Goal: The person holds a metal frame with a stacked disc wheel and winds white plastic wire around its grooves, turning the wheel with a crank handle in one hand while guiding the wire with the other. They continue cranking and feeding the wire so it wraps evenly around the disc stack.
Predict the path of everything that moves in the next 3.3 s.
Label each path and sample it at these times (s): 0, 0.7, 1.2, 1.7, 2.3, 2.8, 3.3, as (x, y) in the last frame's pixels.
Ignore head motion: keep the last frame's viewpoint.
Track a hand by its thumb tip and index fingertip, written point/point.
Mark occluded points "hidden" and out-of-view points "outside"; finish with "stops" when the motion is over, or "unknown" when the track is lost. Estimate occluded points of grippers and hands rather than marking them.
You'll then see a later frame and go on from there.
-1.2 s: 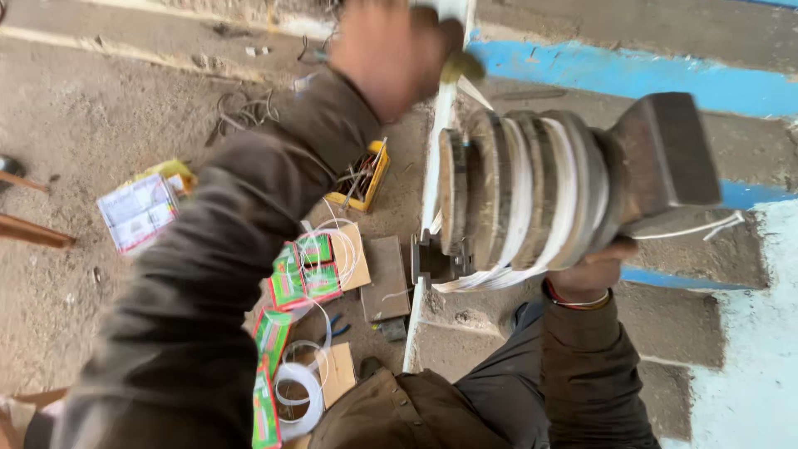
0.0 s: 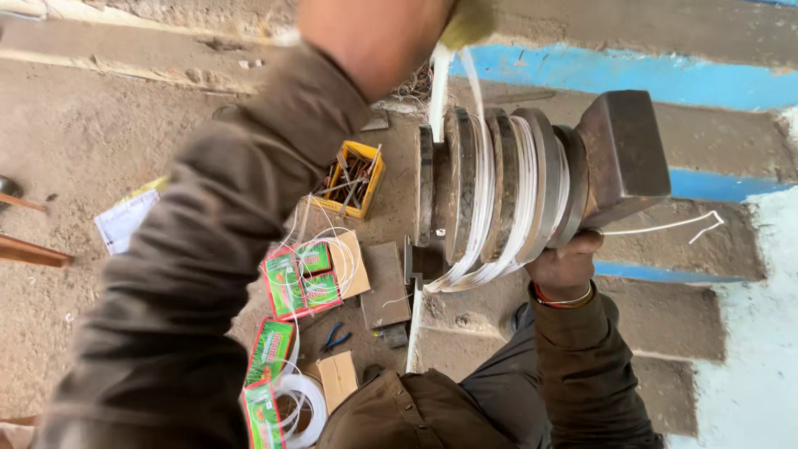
metal winding frame with stacked discs: (530, 185) (534, 154) (524, 181) (571, 188) (539, 193) (554, 173) (545, 195)
white plastic wire: (483, 193) (506, 157) (477, 208) (577, 186) (471, 236) (548, 177) (514, 203)
small olive-green cloth: (468, 22) (505, 64) (552, 118) (551, 145) (550, 172) (467, 106) (428, 75)
left hand: (430, 30)/(414, 26) (414, 296)/(413, 294) (494, 97)/(454, 108) (423, 252)/(418, 244) (498, 148)/(439, 126) (418, 288)/(414, 279) (427, 97)/(411, 94)
right hand: (549, 255)/(564, 185) (554, 192)/(596, 160) (564, 198)/(576, 146) (665, 225)/(625, 173) (539, 194)/(585, 157) (611, 217)/(618, 154) (574, 225)/(643, 180)

